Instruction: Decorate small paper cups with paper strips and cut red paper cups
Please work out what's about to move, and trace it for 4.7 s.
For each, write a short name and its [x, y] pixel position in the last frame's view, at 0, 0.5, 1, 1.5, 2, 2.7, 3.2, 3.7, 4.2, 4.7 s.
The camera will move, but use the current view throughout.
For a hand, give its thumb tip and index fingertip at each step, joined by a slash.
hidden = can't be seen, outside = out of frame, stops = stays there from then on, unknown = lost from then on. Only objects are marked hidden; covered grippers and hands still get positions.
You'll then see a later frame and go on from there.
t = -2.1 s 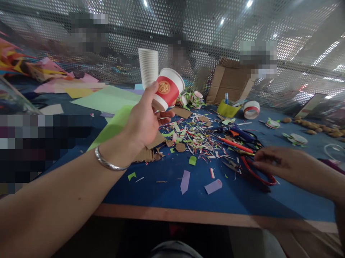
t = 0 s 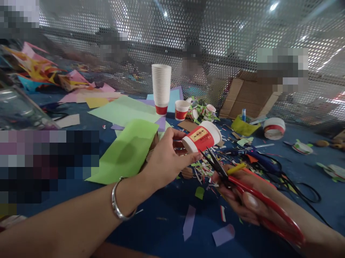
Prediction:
red and white paper cup: [202, 138] [202, 138] [216, 146] [211, 152] [215, 155] [222, 151] [224, 153] [229, 149] [234, 154] [236, 152]
red and yellow handled scissors: [241, 188] [241, 187] [238, 187] [234, 188] [234, 192] [244, 196] [243, 201] [248, 204] [252, 205] [253, 208]
left hand: [203, 154]/[185, 139] [201, 153]/[184, 137] [211, 164]/[195, 146] [204, 165]/[197, 154] [203, 167]/[200, 155] [210, 146]/[197, 143] [218, 161]/[204, 152] [223, 166]/[208, 148] [227, 172]/[213, 155] [224, 167]/[211, 143]
right hand: [243, 195]/[220, 189] [236, 187]/[220, 191] [225, 178]/[218, 189] [218, 179]/[217, 197] [213, 180]/[224, 209] [216, 182]/[246, 220] [218, 186]/[241, 225] [218, 191]/[248, 224] [223, 188]/[252, 235] [221, 192]/[253, 236]

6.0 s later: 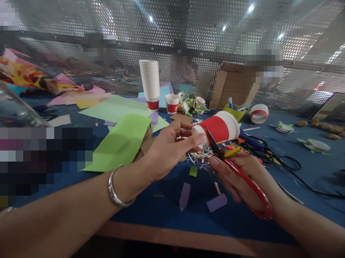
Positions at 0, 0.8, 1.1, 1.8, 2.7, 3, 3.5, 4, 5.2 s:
red and yellow handled scissors: [232, 167] [231, 169] [231, 169] [228, 166] [236, 172] [238, 173] [230, 167] [233, 171] [233, 168]
left hand: [209, 135]/[195, 132] [205, 146]/[198, 133] [206, 146]/[197, 136] [203, 132]/[192, 129] [207, 151]/[206, 133] [204, 152]/[210, 140] [204, 131]/[193, 131] [212, 144]/[197, 138] [208, 134]/[196, 132]
right hand: [208, 159]/[236, 191] [206, 158]/[235, 200] [206, 158]/[233, 197] [202, 161]/[232, 193] [210, 164]/[230, 195] [210, 165]/[231, 196] [203, 161]/[235, 196] [205, 165]/[227, 192] [207, 157]/[235, 194]

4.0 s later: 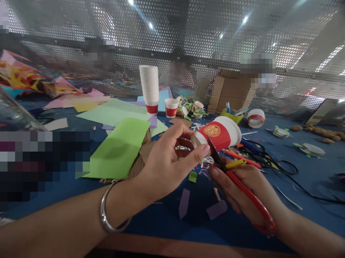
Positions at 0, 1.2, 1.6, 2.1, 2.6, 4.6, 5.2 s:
red and white paper cup: [218, 135] [216, 132] [215, 135] [216, 134] [215, 134] [215, 133] [257, 119]
red and yellow handled scissors: [233, 177] [233, 174] [232, 175] [233, 175] [228, 171] [229, 171] [239, 153]
left hand: [212, 150]/[197, 144] [208, 139]/[196, 136] [210, 150]/[197, 142] [209, 153]/[197, 140] [210, 149]/[196, 136] [210, 150]/[196, 140] [190, 125]/[188, 121]
right hand: [205, 170]/[227, 198] [207, 163]/[235, 201] [206, 167]/[234, 202] [206, 167]/[232, 198] [201, 166]/[229, 194] [205, 162]/[215, 179] [217, 146]/[236, 176]

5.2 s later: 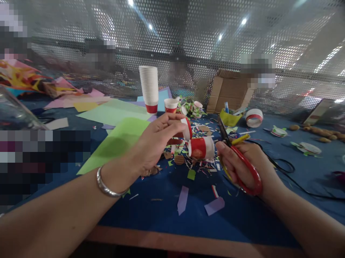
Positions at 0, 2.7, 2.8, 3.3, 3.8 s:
red and yellow handled scissors: [236, 150] hidden [246, 139] [217, 155] [215, 158]
white paper cup base with red edge: [184, 129] [183, 131] [184, 131] [186, 133] [192, 140]
left hand: [188, 123]/[186, 119] [184, 143]/[184, 122] [188, 145]/[184, 122] [194, 147]/[181, 126] [198, 152]/[182, 133]

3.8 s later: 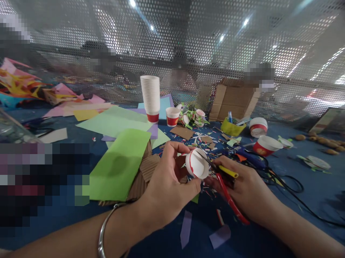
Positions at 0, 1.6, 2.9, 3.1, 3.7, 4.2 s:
red and yellow handled scissors: [222, 181] [229, 184] [232, 185] [231, 184] [233, 185] [234, 186]
white paper cup base with red edge: [197, 164] [203, 171] [205, 176] [204, 172] [207, 176] [207, 175]
left hand: [204, 178]/[187, 155] [211, 194]/[195, 161] [202, 191]/[198, 163] [201, 187]/[197, 163] [203, 191]/[196, 164] [195, 187]/[198, 162]
right hand: [207, 177]/[210, 172] [221, 176]/[219, 177] [238, 184]/[221, 180] [238, 183]/[222, 179] [234, 177]/[223, 179] [237, 178]/[224, 178]

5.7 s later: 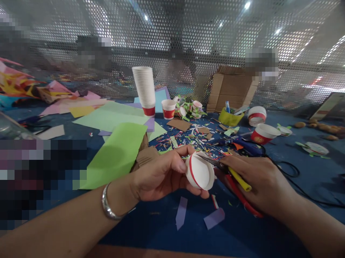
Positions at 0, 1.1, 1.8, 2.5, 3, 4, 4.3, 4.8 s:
white paper cup base with red edge: [199, 171] [201, 163] [204, 169] [203, 170] [199, 166] [202, 164] [204, 168] [202, 167]
left hand: [185, 173]/[196, 159] [204, 177]/[198, 157] [203, 181]/[202, 158] [200, 172]/[210, 167] [210, 184]/[198, 159] [207, 168]/[196, 155] [211, 177]/[197, 158] [206, 169]/[199, 158]
right hand: [234, 173]/[218, 169] [231, 166]/[218, 164] [235, 170]/[221, 167] [235, 171]/[219, 164] [233, 167]/[218, 164] [220, 168]/[217, 165] [225, 167]/[217, 165] [233, 169]/[217, 163]

